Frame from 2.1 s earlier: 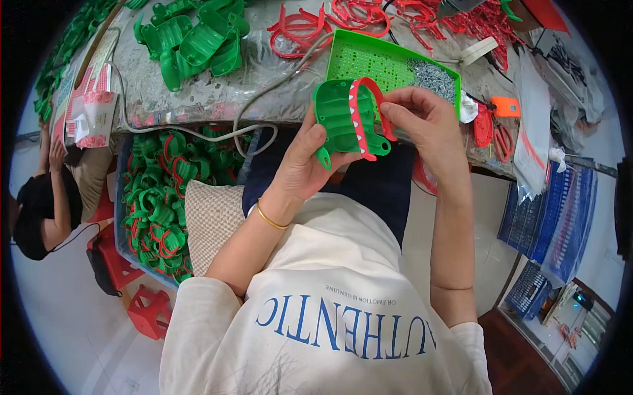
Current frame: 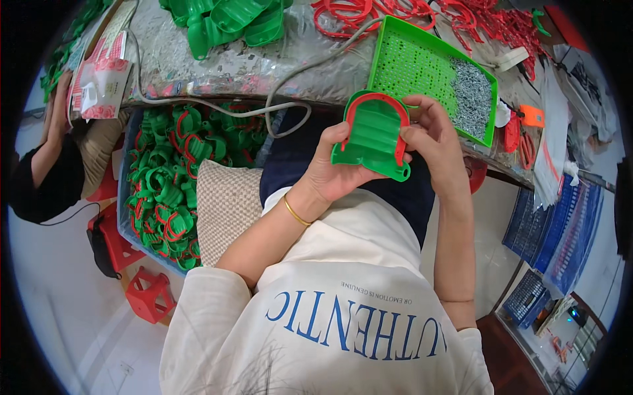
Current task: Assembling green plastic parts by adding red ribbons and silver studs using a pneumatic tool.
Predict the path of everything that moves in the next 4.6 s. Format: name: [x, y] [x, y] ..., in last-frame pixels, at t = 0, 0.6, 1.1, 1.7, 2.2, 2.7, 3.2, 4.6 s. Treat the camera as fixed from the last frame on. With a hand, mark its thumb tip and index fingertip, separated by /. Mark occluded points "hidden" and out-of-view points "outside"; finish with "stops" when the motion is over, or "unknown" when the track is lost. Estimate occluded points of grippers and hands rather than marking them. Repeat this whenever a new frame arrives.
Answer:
green plastic jaw shell: [374, 138] [407, 153] [399, 156] [399, 153] [397, 150] [397, 148] [397, 147] [395, 155]
red U-shaped toothed strip: [379, 97] [421, 114] [409, 121] [408, 118] [405, 117] [405, 115] [405, 114] [404, 121]
gray power screwdriver: [513, 18] [513, 18] [564, 37] [518, 73] [499, 65] [500, 70] [506, 73] [540, 108]
left hand: [349, 122]/[390, 116] [385, 127]/[426, 142] [376, 136]/[418, 145] [379, 131]/[418, 143] [377, 131]/[415, 141] [375, 128]/[415, 140] [376, 128]/[415, 138] [377, 132]/[415, 145]
right hand: [406, 126]/[407, 103] [560, 59]/[564, 51] unknown

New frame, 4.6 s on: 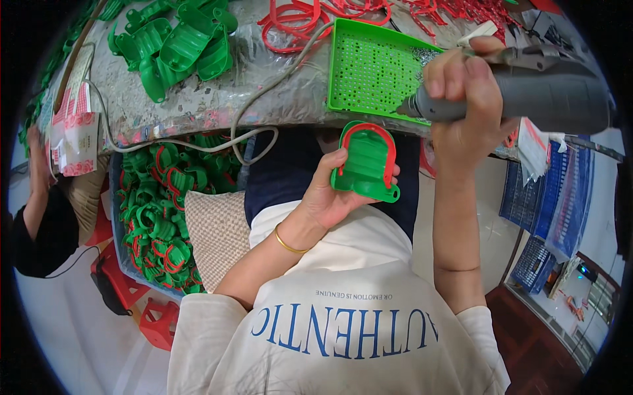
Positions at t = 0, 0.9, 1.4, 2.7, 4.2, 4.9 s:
green plastic jaw shell: [366, 163] [364, 158] [361, 152] [359, 154] [354, 150] [355, 150]
red U-shaped toothed strip: [370, 126] [369, 120] [364, 115] [362, 118] [354, 115] [355, 114]
gray power screwdriver: [514, 97] [458, 50] [510, 122] [501, 78] [494, 89] [487, 128]
left hand: [342, 145]/[386, 147] [338, 142]/[384, 143] [334, 136]/[382, 136] [332, 140]/[378, 138] [329, 135]/[372, 133] [327, 136]/[367, 131]
right hand: [463, 61]/[461, 38] [403, 39]/[412, 34] [471, 99]/[465, 73] [455, 57]/[457, 42] [456, 58]/[455, 49] [438, 109]/[434, 85]

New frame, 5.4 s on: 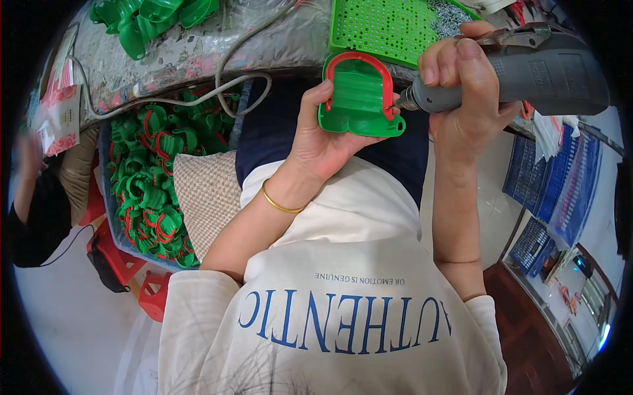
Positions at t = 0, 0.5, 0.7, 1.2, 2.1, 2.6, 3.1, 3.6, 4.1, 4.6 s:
green plastic jaw shell: [357, 96] [358, 96] [357, 97] [365, 97] [360, 98] [362, 100] [365, 114] [366, 118] [361, 116] [185, 152]
red U-shaped toothed strip: [358, 56] [358, 56] [356, 57] [366, 55] [363, 60] [364, 60] [361, 61] [360, 64] [359, 65] [166, 121]
gray power screwdriver: [514, 77] [509, 80] [506, 83] [528, 92] outside [493, 11] [500, 61] [494, 58] [485, 87] [508, 54]
left hand: [324, 76]/[375, 76] [324, 76]/[375, 76] [324, 78]/[373, 77] [334, 77]/[378, 79] [331, 81]/[382, 84] [332, 81]/[382, 83] [337, 81]/[380, 76] [338, 84]/[379, 78] [337, 79]/[374, 77] [157, 159]/[177, 122]
right hand: [470, 47]/[463, 24] [466, 49]/[460, 25] [460, 54]/[457, 31] [467, 68]/[459, 39] outside outside [429, 27]/outside [402, 17]/[410, 4] [408, 54]/[408, 18] [544, 20]/[528, 10]

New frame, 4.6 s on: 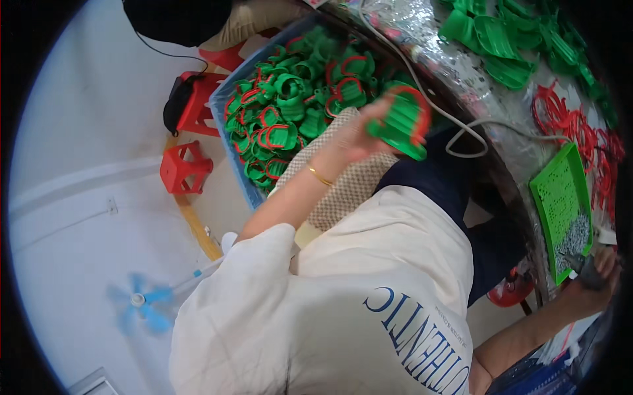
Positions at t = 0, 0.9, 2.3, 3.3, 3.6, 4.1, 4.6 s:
left hand: [385, 105]/[410, 101] [571, 244]/[572, 246] [564, 183]/[572, 172] [494, 40]/[496, 28] stops

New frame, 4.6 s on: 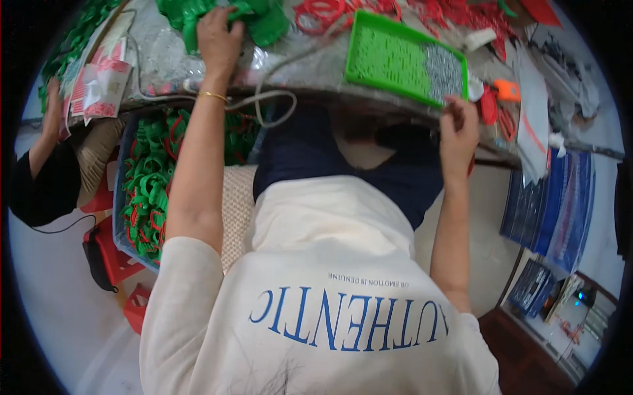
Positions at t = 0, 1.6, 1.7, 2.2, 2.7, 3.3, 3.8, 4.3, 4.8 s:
green plastic jaw shell: [242, 12] [241, 1] outside outside [230, 13] [319, 38] [359, 36] [353, 43] [359, 46]
red U-shaped toothed strip: hidden outside outside outside outside outside [377, 29] [357, 40] [388, 36]
left hand: [238, 20]/[234, 7] [236, 24]/[231, 11] [236, 24]/[231, 11] [232, 24]/[226, 8] [228, 45]/[216, 33] [305, 68]/[309, 42] [345, 43]/[327, 15] [324, 33]/[349, 33] [327, 36]/[355, 37]
right hand: [449, 114]/[448, 97] outside outside outside outside outside [386, 46]/[381, 48] [381, 55]/[382, 53] [393, 39]/[386, 36]

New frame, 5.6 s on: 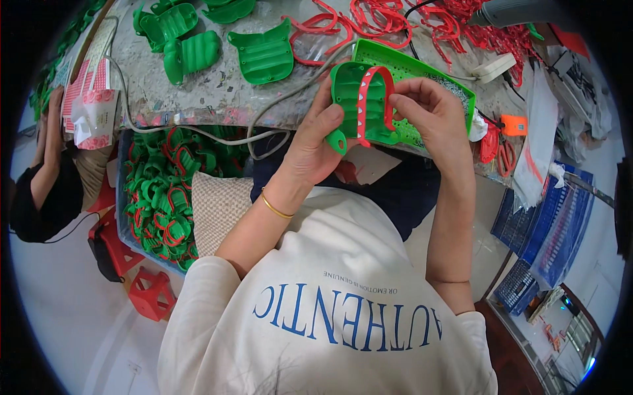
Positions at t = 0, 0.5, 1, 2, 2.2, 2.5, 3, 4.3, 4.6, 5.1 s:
gray power screwdriver: [516, 10] [516, 10] [516, 10] [516, 10] [516, 10] [516, 10] [516, 10] [554, 96] [543, 88] [475, 78]
green plastic jaw shell: [357, 104] [363, 108] [362, 110] [367, 130] [367, 142] [370, 147] [374, 182] [364, 180] [369, 177] [368, 174]
red U-shaped toothed strip: [375, 72] [393, 86] [386, 81] [376, 91] [372, 99] [376, 105] [386, 151] [374, 148] [378, 144] [376, 141]
left hand: [338, 106]/[347, 69] [350, 117]/[352, 72] [354, 125]/[352, 73] [347, 122]/[368, 92] [334, 118]/[392, 118] [335, 125]/[400, 129] [353, 169]/[396, 170] [343, 165]/[385, 166] [348, 162]/[391, 164] [347, 159]/[388, 161]
right hand: [394, 99]/[392, 90] [394, 104]/[393, 98] [394, 105]/[395, 99] [398, 119]/[402, 100] [399, 137]/[391, 97] [403, 146]/[391, 105] [542, 94]/[555, 84] [562, 113]/[548, 45] [517, 52]/[511, 35] [430, 62]/[433, 58]

